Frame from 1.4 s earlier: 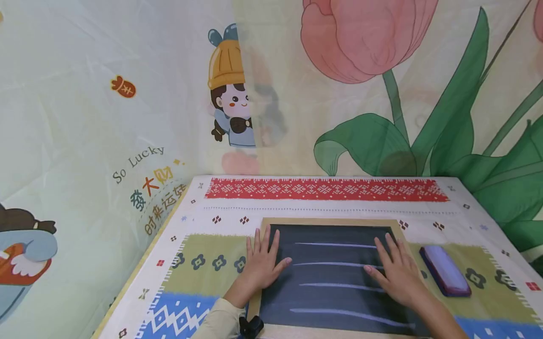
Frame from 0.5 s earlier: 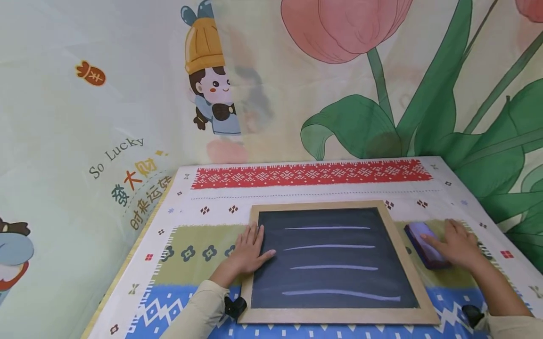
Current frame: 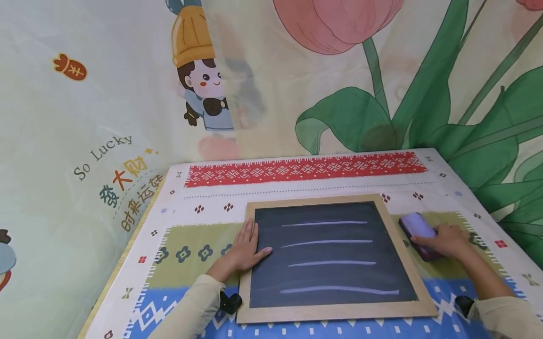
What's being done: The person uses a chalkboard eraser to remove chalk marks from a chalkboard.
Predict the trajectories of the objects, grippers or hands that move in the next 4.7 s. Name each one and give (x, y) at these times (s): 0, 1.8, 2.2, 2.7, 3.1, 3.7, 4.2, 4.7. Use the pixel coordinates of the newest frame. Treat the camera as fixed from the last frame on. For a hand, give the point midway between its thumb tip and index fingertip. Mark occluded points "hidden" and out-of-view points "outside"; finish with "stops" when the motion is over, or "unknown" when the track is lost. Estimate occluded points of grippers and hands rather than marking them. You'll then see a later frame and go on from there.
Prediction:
blue chalkboard eraser: (421, 234) (380, 206) (363, 209) (354, 217) (347, 217) (320, 218) (296, 220) (275, 222)
right hand: (427, 236) (378, 194) (363, 210) (356, 220) (347, 219) (318, 220) (295, 222) (274, 225)

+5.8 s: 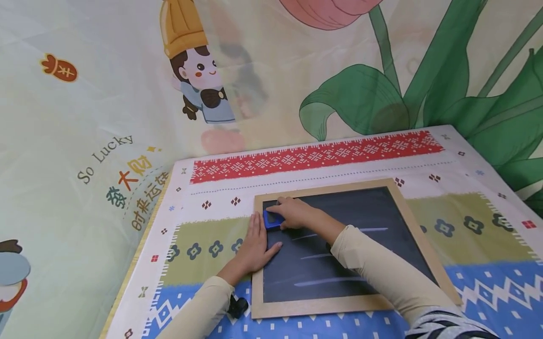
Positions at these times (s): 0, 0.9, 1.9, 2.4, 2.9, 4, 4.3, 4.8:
blue chalkboard eraser: (276, 218) (360, 204) (376, 215) (369, 221) (320, 230) (278, 238) (280, 238) (321, 231)
right hand: (271, 220) (353, 206) (371, 216) (363, 224) (316, 232) (274, 242) (277, 242) (317, 235)

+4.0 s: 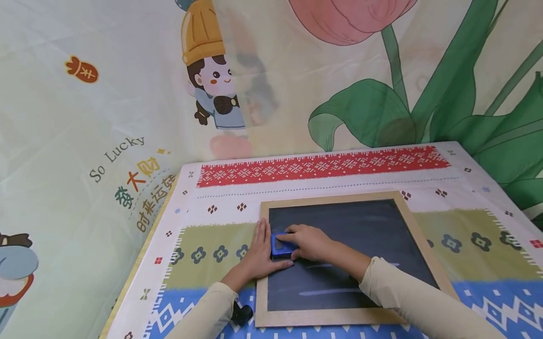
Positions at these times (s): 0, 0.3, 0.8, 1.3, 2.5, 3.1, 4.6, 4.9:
blue chalkboard eraser: (286, 245) (288, 245) (329, 240) (373, 236) (394, 257) (345, 262) (289, 270) (289, 270)
right hand: (281, 249) (285, 249) (324, 243) (368, 241) (388, 261) (341, 266) (284, 275) (285, 275)

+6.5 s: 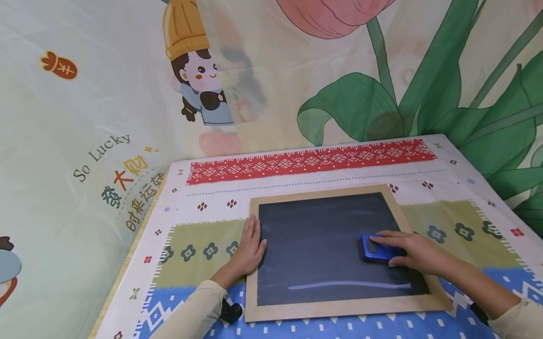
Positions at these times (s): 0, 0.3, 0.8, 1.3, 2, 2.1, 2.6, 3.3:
blue chalkboard eraser: (380, 249) (382, 250) (388, 271) (362, 270) (291, 279) (281, 281) (273, 283) hidden
right hand: (376, 255) (379, 256) (385, 278) (357, 277) (287, 284) (278, 286) (271, 288) unknown

